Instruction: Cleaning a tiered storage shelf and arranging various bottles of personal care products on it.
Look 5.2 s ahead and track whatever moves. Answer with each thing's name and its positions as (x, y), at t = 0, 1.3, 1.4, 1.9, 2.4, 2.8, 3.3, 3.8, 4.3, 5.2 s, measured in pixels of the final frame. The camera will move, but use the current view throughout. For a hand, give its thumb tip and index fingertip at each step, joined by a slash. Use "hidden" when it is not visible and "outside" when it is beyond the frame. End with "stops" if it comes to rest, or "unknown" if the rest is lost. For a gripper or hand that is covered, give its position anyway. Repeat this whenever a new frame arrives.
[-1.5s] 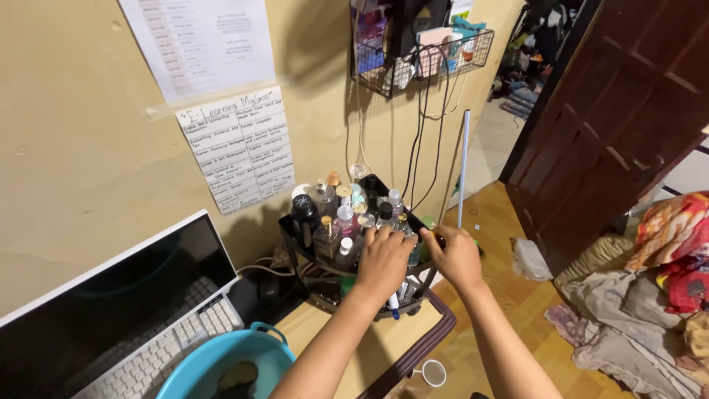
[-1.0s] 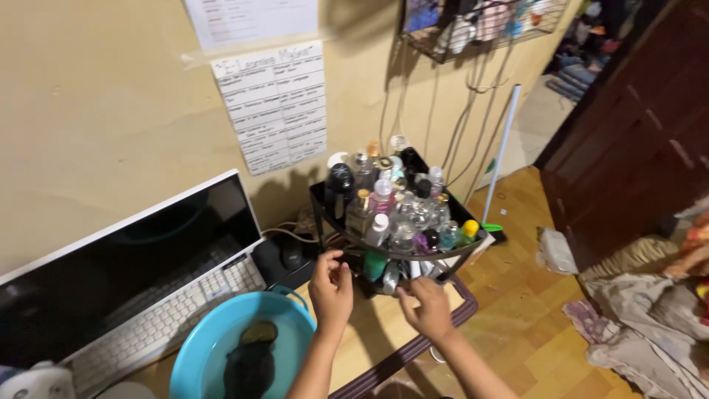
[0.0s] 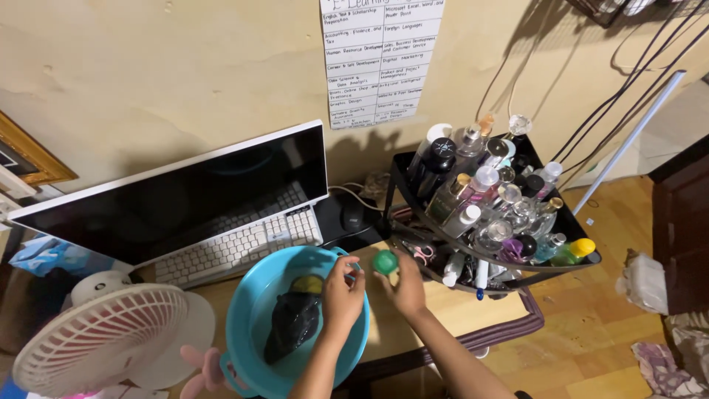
clear bottle with green cap: (384, 266) (365, 247) stops
small clear plastic box: (413, 246) (421, 250) (423, 260) (416, 281) (388, 275) stops
small white tube: hidden hidden hidden hidden hidden hidden hidden (468, 272) (619, 236) (618, 226)
left hand: (362, 270)/(357, 260) (379, 277)/(376, 269) (384, 276)/(378, 264) (393, 279)/(379, 258) (380, 276)/(377, 269) (393, 275)/(392, 267) (402, 275)/(401, 268) (441, 281)/(441, 276) (489, 293)/(488, 289) (442, 259)/(440, 255)
right hand: (376, 273)/(393, 247) (442, 252)/(445, 247) (446, 262)/(447, 254) (433, 283)/(430, 278) (408, 282)/(407, 265) (431, 261)/(430, 250) (432, 260)/(427, 245) (465, 279)/(475, 266) (619, 250)/(647, 247) (513, 279)/(522, 280)

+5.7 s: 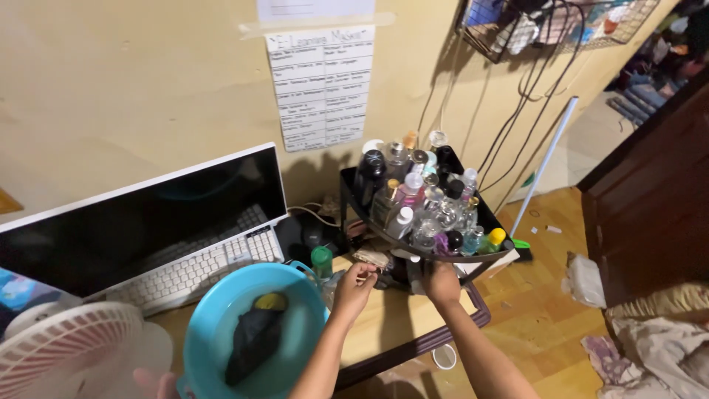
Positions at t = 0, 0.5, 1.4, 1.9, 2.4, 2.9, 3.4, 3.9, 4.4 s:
colorful small box with white flap: (419, 277) (418, 289) (283, 307) (179, 344) (285, 295) (371, 312) (341, 344) stops
small clear bottle with white cap: (415, 273) (415, 273) (415, 273) (415, 273) (415, 273) (415, 273) (415, 273) (432, 275) (394, 298)
left hand: (376, 275)/(374, 269) (407, 287)/(400, 286) (263, 299)/(267, 289) (194, 339)/(194, 334) (286, 317)/(269, 305) (320, 307)/(317, 299) (339, 309)/(339, 303) (377, 305)/(378, 299) (373, 287)/(373, 283)
right hand: (426, 264)/(431, 259) (437, 297)/(436, 295) (317, 282)/(313, 281) (235, 316)/(228, 303) (314, 279)/(311, 276) (383, 304)/(379, 302) (379, 298)/(386, 284) (431, 278)/(438, 272) (408, 297)/(409, 283)

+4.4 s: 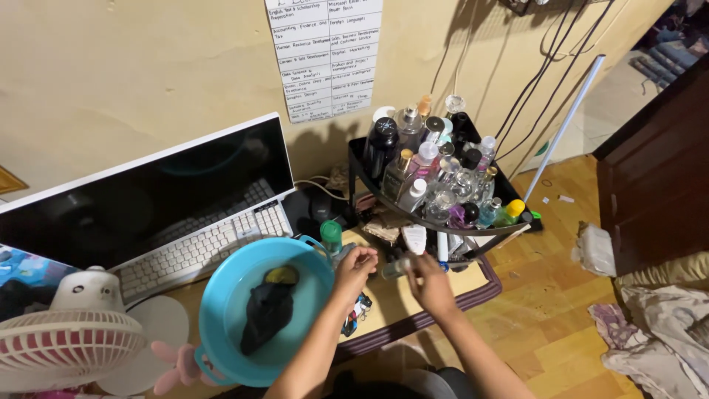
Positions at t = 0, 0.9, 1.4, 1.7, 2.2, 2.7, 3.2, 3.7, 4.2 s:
white lotion bottle: (414, 238) (420, 247) (389, 276) (308, 258) (392, 280) (390, 288) stops
dark gray and olive cloth: (267, 310) (267, 310) (267, 310) (267, 310) (269, 310) (277, 301) (272, 309) (280, 314) (294, 301)
left hand: (376, 257)/(376, 253) (381, 254)/(377, 251) (402, 281)/(392, 267) (295, 256)/(297, 244) (286, 289)/(277, 279) (289, 277)/(283, 283) (250, 280)/(246, 293) (264, 302)/(297, 296) (269, 290)/(300, 294)
right hand: (410, 266)/(411, 252) (427, 255)/(428, 241) (411, 260)/(412, 242) (349, 292)/(347, 281) (378, 287)/(387, 273) (373, 291)/(381, 273) (287, 315)/(288, 295) (291, 313)/(264, 303) (308, 285)/(289, 279)

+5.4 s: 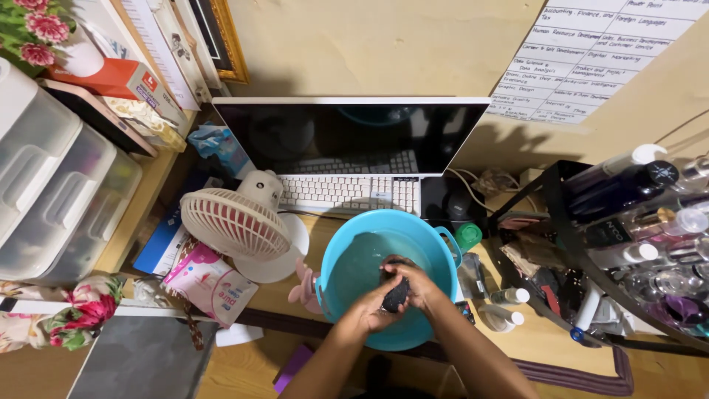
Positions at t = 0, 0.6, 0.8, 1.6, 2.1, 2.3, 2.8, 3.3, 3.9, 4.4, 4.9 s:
dark gray and olive cloth: (395, 290) (394, 285) (388, 278) (391, 280) (396, 286) (396, 283) (391, 276) (511, 306) (592, 372) (607, 396) (608, 398)
left hand: (394, 272)/(402, 283) (408, 288)/(403, 283) (406, 286)/(401, 287) (397, 287)/(386, 276) (387, 288)/(386, 282) (390, 291)/(387, 267) (388, 280)/(378, 263) (488, 293)/(485, 276) (557, 351)/(572, 325) (605, 366)/(601, 354) (578, 383)/(564, 356)
right hand: (391, 263)/(385, 263) (380, 272)/(378, 268) (375, 268)/(372, 265) (384, 266)/(389, 258) (391, 258)/(396, 259) (392, 257)/(394, 257) (408, 286)/(390, 259) (525, 297)/(521, 277) (636, 370)/(631, 359) (624, 381)/(630, 379) (675, 376)/(668, 380)

